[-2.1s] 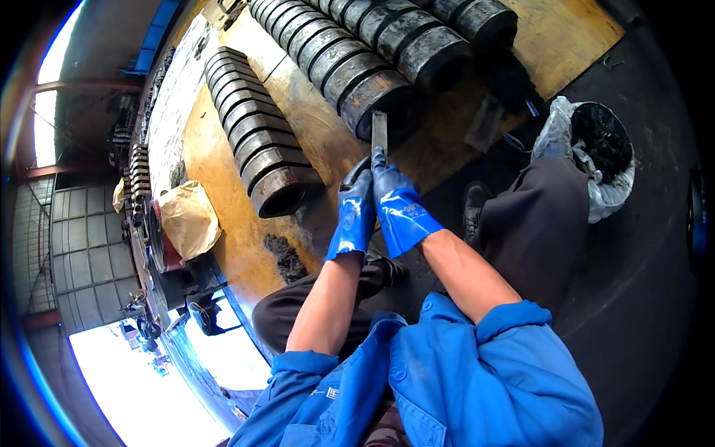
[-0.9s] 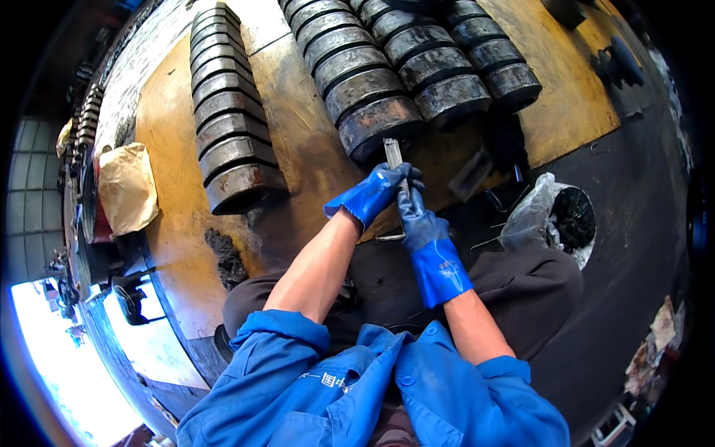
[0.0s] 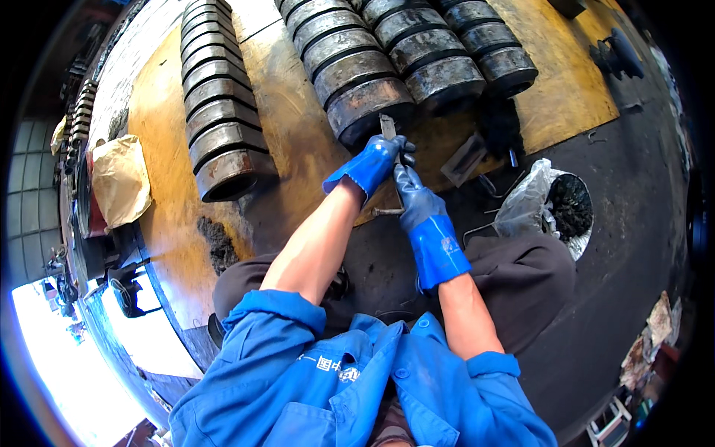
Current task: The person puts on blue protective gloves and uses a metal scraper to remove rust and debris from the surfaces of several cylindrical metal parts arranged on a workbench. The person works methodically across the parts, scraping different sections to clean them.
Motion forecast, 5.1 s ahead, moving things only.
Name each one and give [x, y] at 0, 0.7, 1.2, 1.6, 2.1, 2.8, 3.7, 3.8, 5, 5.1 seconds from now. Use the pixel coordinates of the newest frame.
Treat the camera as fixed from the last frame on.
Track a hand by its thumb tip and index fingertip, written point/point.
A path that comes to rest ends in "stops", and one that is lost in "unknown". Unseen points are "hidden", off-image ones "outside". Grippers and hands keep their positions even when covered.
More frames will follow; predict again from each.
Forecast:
flat metal scraper with crosswise bolt: [395, 153] [403, 156] [419, 157] [396, 160] [394, 156] [395, 154] [416, 161] [422, 161] stops
left hand: [403, 139]/[410, 148] [408, 130]/[416, 137] [427, 134]/[431, 142] [398, 143]/[407, 146] [401, 142]/[409, 143] [403, 135]/[411, 136] [417, 132]/[421, 136] [421, 132]/[425, 135] [422, 145]/[419, 152] [422, 142]/[422, 150]
right hand: [410, 198]/[399, 167] [420, 188]/[410, 161] [420, 185]/[423, 154] [410, 197]/[407, 168] [406, 199]/[403, 173] [415, 198]/[406, 167] [426, 184]/[424, 156] [429, 184]/[426, 155] [431, 183]/[429, 166] [436, 190]/[433, 169]

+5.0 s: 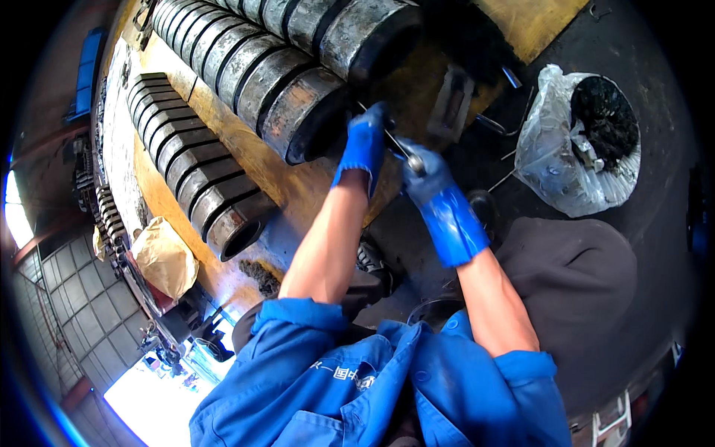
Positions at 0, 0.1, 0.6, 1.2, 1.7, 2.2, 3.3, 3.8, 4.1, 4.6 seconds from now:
flat metal scraper with crosswise bolt: [392, 137] [393, 142] [397, 131] [404, 129] [409, 124] [398, 126] [386, 131] [395, 116] [402, 112] [397, 115]
left hand: [391, 109]/[393, 118] [385, 109]/[391, 117] [378, 99]/[386, 109] [269, 99]/[259, 87] [274, 96]/[258, 82] [275, 93]/[261, 79] stops
right hand: [408, 162]/[397, 142] [415, 170]/[402, 146] [399, 151]/[389, 136] [414, 147]/[405, 134] [425, 141]/[421, 129] [403, 146]/[396, 127] [392, 159]/[386, 137] [406, 131]/[399, 118] [411, 122]/[402, 114] [396, 134]/[390, 123]

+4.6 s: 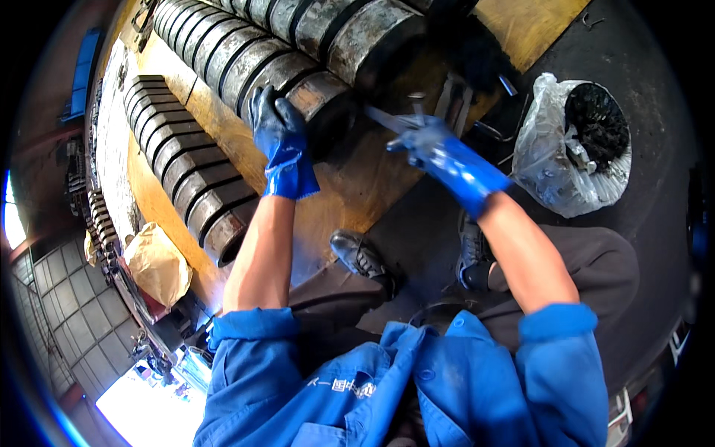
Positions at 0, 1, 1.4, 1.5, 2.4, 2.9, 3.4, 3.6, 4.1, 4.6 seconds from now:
flat metal scraper with crosswise bolt: [398, 124] [392, 142] [392, 142] [397, 137] [385, 144] [367, 152] [366, 146] [363, 157] [360, 136] [356, 133]
right hand: [397, 142]/[391, 132] [401, 161]/[392, 141] [398, 158]/[390, 138] [400, 155]/[393, 135] [394, 165]/[387, 155] [395, 195]/[379, 163] [390, 189]/[376, 154] [384, 200]/[378, 164] [382, 185]/[370, 146] [380, 174]/[373, 139]

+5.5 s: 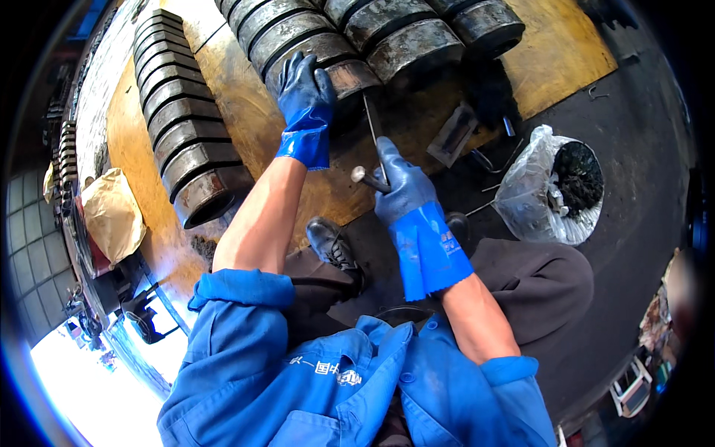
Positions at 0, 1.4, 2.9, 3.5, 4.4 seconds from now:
flat metal scraper with crosswise bolt: [374, 136] [421, 112] [414, 116] [421, 128] [401, 138]
right hand: [383, 181]/[382, 143] [433, 133]/[426, 115] [413, 128]/[411, 116] [422, 141]/[420, 121] [396, 154]/[392, 138]

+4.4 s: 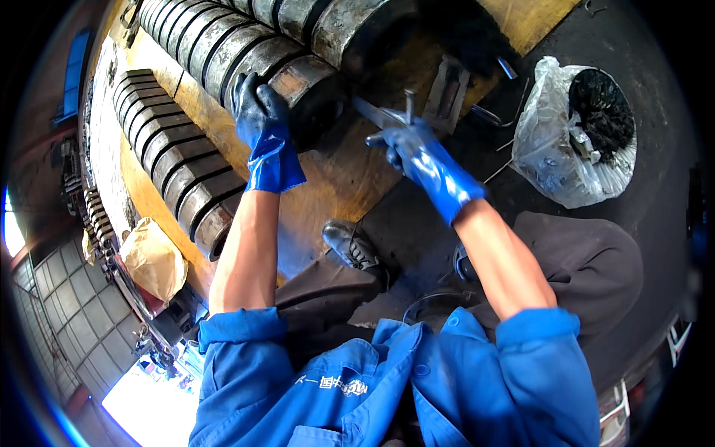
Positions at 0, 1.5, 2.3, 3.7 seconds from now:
flat metal scraper with crosswise bolt: [384, 120] [334, 100] [356, 101] [360, 130]
left hand: [267, 87]/[258, 75] [311, 86]/[316, 83] [331, 87]/[342, 85] [329, 108]/[339, 105]
right hand: [382, 139]/[376, 121] [352, 107]/[351, 98] [363, 119]/[365, 100] [375, 159]/[368, 141]

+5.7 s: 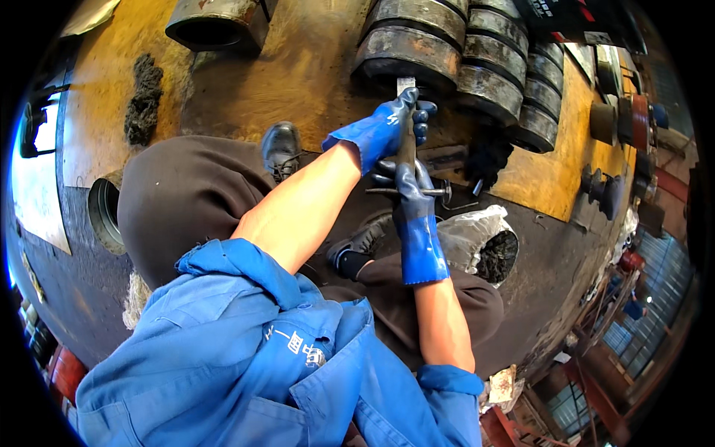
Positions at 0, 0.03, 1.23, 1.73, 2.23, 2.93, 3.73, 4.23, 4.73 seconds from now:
flat metal scraper with crosswise bolt: [407, 140] [407, 139] [411, 138] [419, 128] [421, 142] [433, 116] [427, 139] [420, 142] [424, 134]
left hand: [415, 87]/[433, 108] [414, 87]/[433, 109] [432, 93]/[437, 113] [431, 81]/[440, 102] [432, 99]/[442, 112] [440, 74]/[447, 95] [439, 95]/[448, 110] [432, 97]/[443, 111] [437, 87]/[448, 103]
right hand: [402, 164]/[397, 153] [402, 165]/[397, 154] [407, 166]/[396, 168] [420, 147]/[404, 151] [421, 169]/[416, 167] [439, 140]/[433, 143] [427, 164]/[429, 172] [422, 166]/[417, 168] [427, 159]/[416, 159]

